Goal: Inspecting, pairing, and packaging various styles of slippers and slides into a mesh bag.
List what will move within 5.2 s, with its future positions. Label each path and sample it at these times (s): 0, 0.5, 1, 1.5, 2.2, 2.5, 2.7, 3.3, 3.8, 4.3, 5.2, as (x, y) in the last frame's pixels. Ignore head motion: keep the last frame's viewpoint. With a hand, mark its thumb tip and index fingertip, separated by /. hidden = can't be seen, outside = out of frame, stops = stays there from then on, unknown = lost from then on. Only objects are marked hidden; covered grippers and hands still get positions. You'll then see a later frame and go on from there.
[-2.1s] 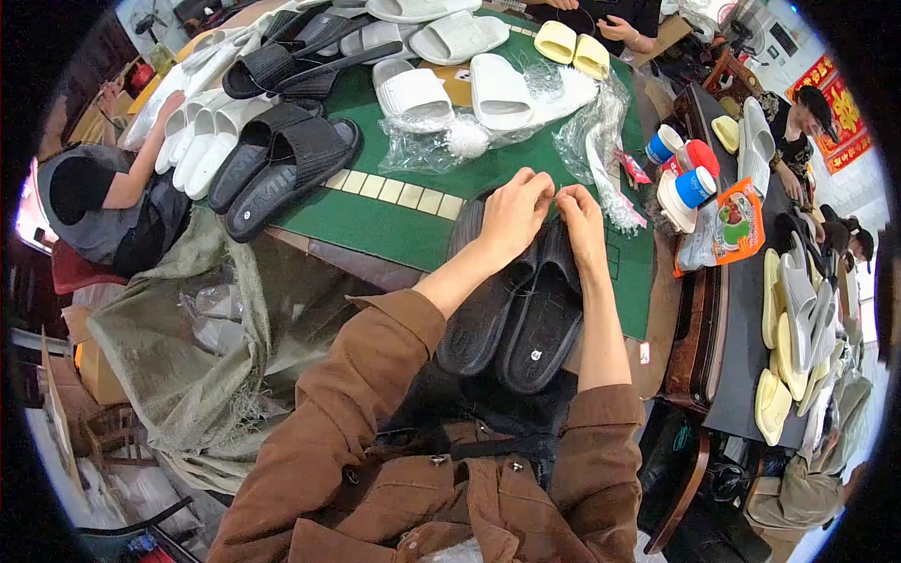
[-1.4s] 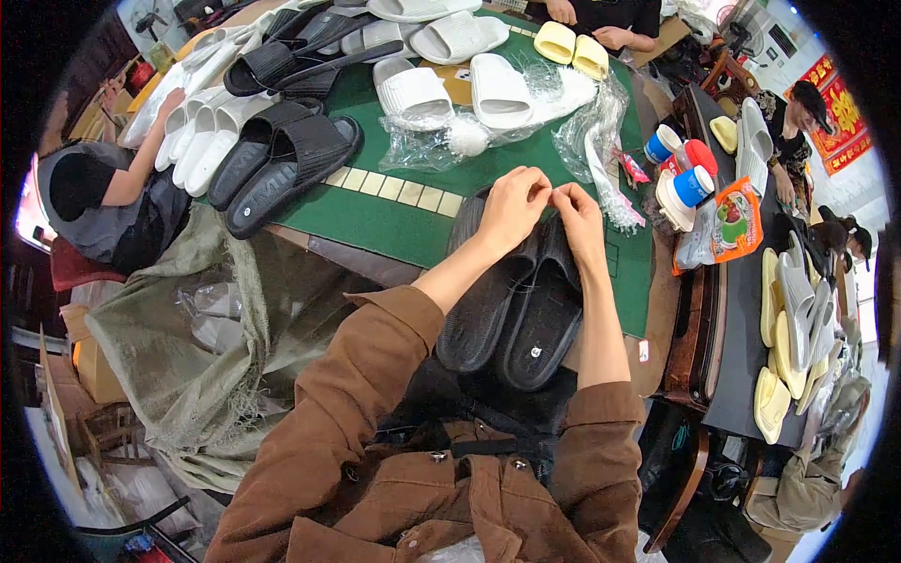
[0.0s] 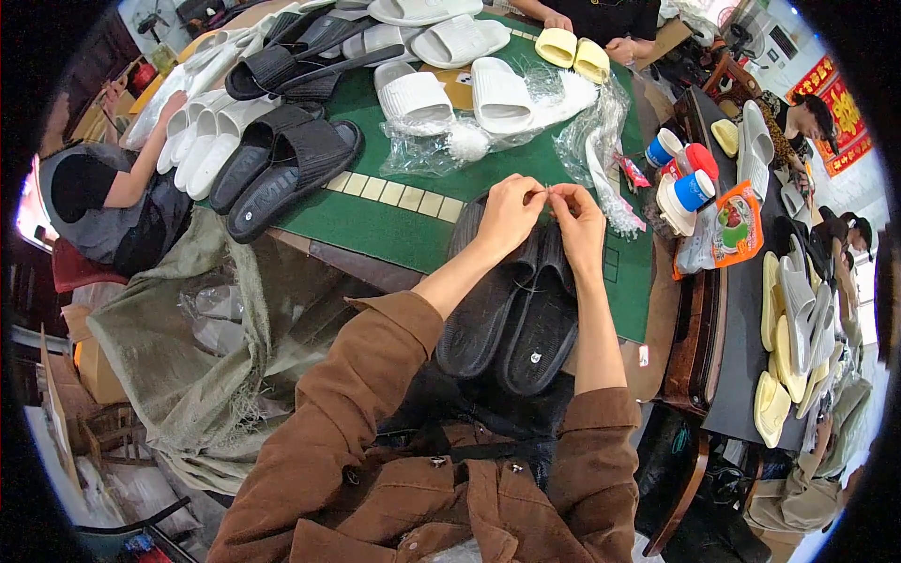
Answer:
thin plastic loop fastener: (546, 191) (548, 196) (556, 203) (561, 213) (555, 207) (560, 205) (565, 205) (556, 199) (552, 199) (557, 202) (538, 212)
left hand: (542, 194)/(541, 191) (545, 203)/(542, 199) (542, 204)/(538, 200) (545, 207)/(542, 204) (538, 204)/(542, 186) (538, 201)/(545, 180) (545, 200)/(551, 180) (551, 200)/(550, 189) (545, 186)/(544, 187) (552, 199)/(552, 197) (520, 166)/(525, 171)
right hand: (554, 196)/(552, 191) (556, 194)/(556, 188) (585, 185)/(582, 180) (591, 167)/(588, 160) (634, 178)/(630, 172) (601, 231)/(600, 225) (589, 215)/(589, 208) (565, 201)/(567, 201) (562, 208)/(563, 204) (561, 204)/(565, 199) (666, 271)/(666, 270)

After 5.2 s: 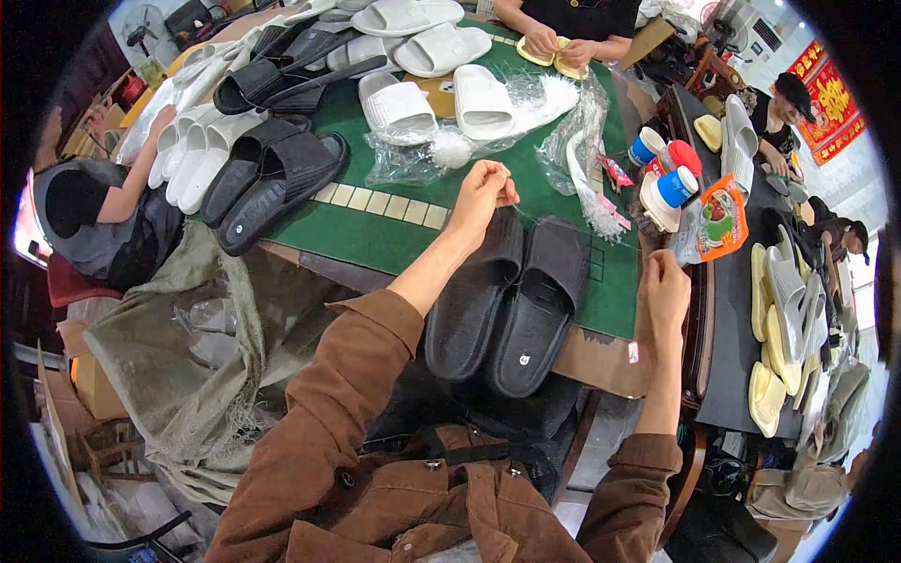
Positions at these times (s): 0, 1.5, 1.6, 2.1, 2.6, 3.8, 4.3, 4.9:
thin plastic loop fastener: (522, 215) (521, 200) (520, 200) (520, 205) (521, 200) (523, 199) (528, 197) (517, 194)
left hand: (504, 170)/(508, 175) (521, 185)/(523, 185) (520, 182)/(521, 184) (516, 179)/(519, 180) (518, 183)/(524, 182) (518, 183)/(519, 181) (520, 186)/(520, 183) (508, 175)/(508, 174)
right hand: (653, 268)/(653, 267) (530, 205)/(531, 201) (529, 199)/(529, 196) (545, 198)/(549, 197) (530, 195)/(531, 197) (534, 199)/(534, 200) stops

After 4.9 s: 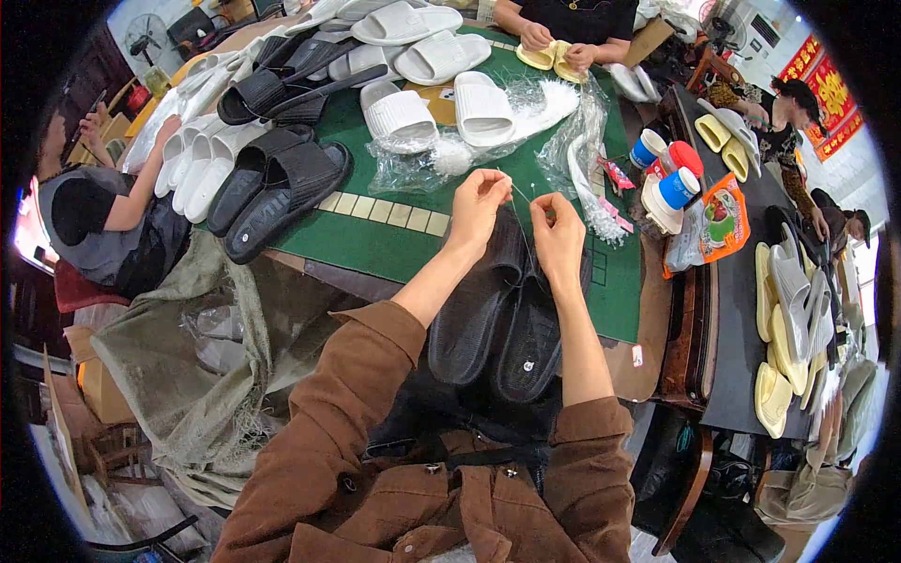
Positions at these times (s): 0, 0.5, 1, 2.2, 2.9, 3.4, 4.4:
pair of yellow slides: (771, 400) (771, 400) (771, 400) (771, 400) (771, 400) (771, 400) (696, 373)
thin plastic loop fastener: (518, 200) (520, 206) (524, 201) (540, 232) stops
left hand: (508, 181)/(508, 180) (497, 173)/(498, 179) (522, 184)/(525, 185) (524, 327)/(515, 288) (509, 339)/(504, 298) (498, 330)/(493, 291) (497, 323)/(488, 288)
right hand: (537, 206)/(539, 207) (542, 203)/(544, 203) (527, 208)/(522, 207) (561, 314)/(580, 271) (562, 328)/(564, 283) (725, 348)/(732, 336) (703, 400)/(711, 377)

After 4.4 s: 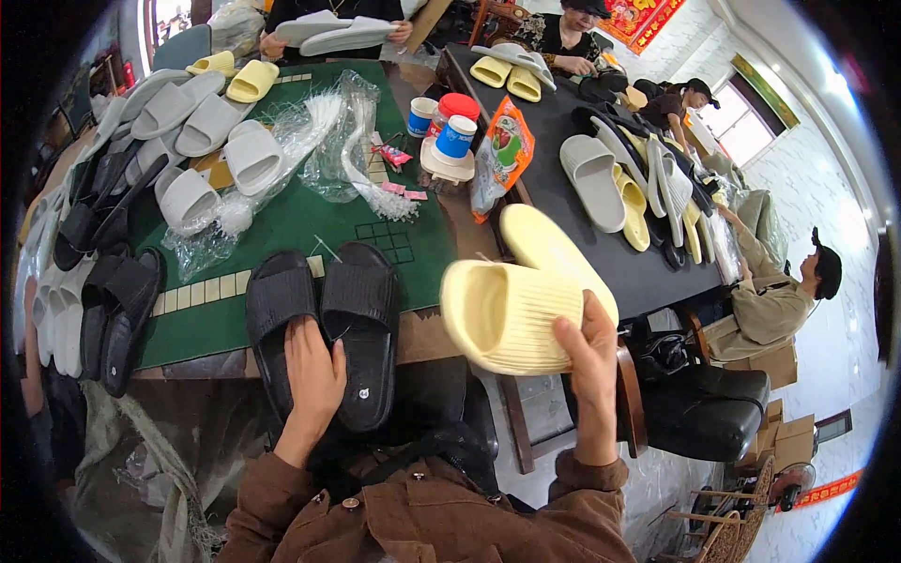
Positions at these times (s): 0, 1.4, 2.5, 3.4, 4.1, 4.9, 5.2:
pair of black slides: (322, 331) (311, 332) (316, 327) (263, 333) (93, 285) stops
pair of yellow slides: (529, 296) (442, 287) (465, 290) (424, 303) (418, 299) (349, 302) (336, 302)
thin plastic loop fastener: (327, 249) (327, 249) (327, 249) (249, 248) hidden hidden hidden
left hand: (334, 343)/(310, 317) (315, 333)/(294, 302) (316, 332)/(298, 302) (267, 332)/(253, 333) (82, 266)/(68, 265) (156, 258)/(140, 233) (308, 290)/(294, 258)
right hand: (555, 316)/(555, 290) (470, 288)/(473, 278) (472, 276)/(485, 272) (441, 291)/(438, 281) (430, 297)/(430, 286) (352, 293)/(362, 286) (369, 306)/(361, 290)

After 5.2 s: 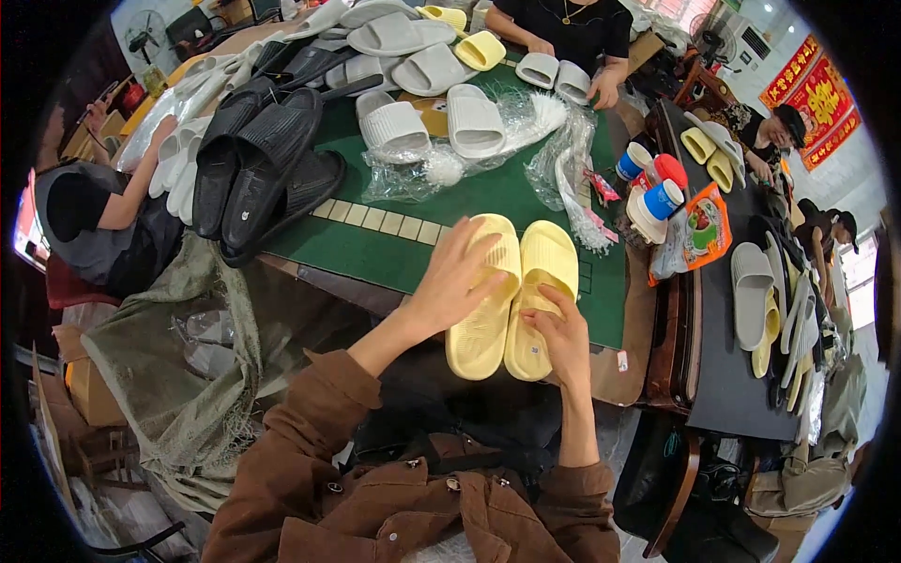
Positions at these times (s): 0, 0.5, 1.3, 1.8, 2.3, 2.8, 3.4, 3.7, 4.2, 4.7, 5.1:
left hand: (494, 274)/(494, 239) (502, 318)/(507, 300) (429, 262)/(428, 252) (491, 305)/(495, 287) (523, 325)/(531, 305) (518, 306)/(507, 279) (547, 305)/(520, 277) (542, 303)/(522, 276) (524, 314)/(510, 294) (525, 309)/(505, 290) (522, 308)/(505, 281)
right hand: (535, 314)/(532, 296) (537, 321)/(531, 310) (640, 327)/(624, 307) (556, 306)/(544, 284) (558, 297)/(551, 280) (609, 295)/(614, 282) (573, 317)/(568, 309) (561, 295)/(563, 272) (537, 296)/(536, 288) (539, 293)/(537, 279) (539, 301)/(539, 279)

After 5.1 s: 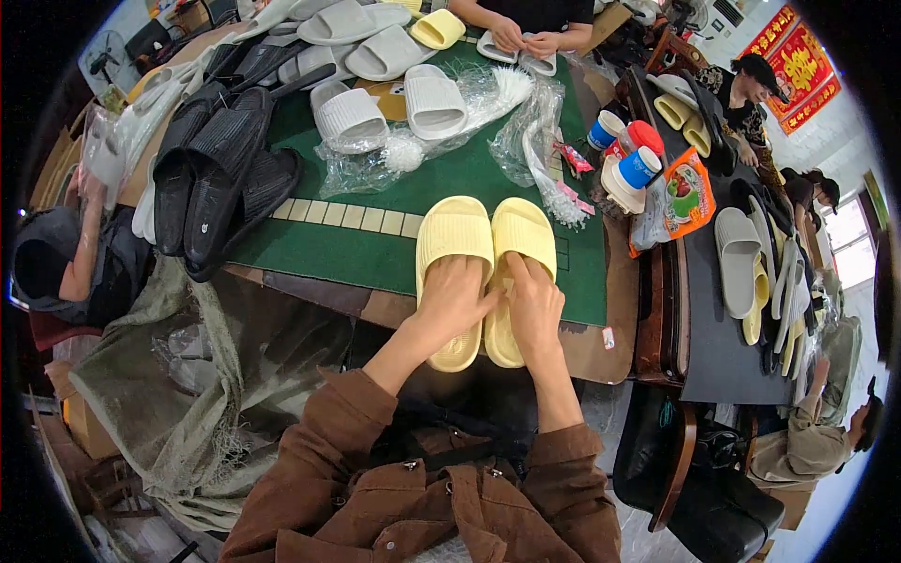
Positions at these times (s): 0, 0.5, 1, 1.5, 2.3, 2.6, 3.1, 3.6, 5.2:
thin plastic loop fastener: hidden hidden hidden hidden (486, 355) (375, 357) (386, 347) (375, 349) (437, 360)
left hand: (498, 292)/(478, 264) (504, 283)/(477, 273) (505, 293)/(478, 267) (495, 286)/(476, 264) (161, 289)/(162, 286) (244, 319)/(243, 316) (172, 279)/(186, 266) (144, 309)/(160, 298) (229, 287)/(229, 278)
right hand: (516, 283)/(513, 260) (519, 276)/(519, 259) (515, 269)/(513, 261) (519, 285)/(518, 259) (518, 322)/(494, 309) (422, 369)/(394, 359) (426, 366)/(400, 354) (415, 367)/(391, 354) (443, 350)/(425, 316)

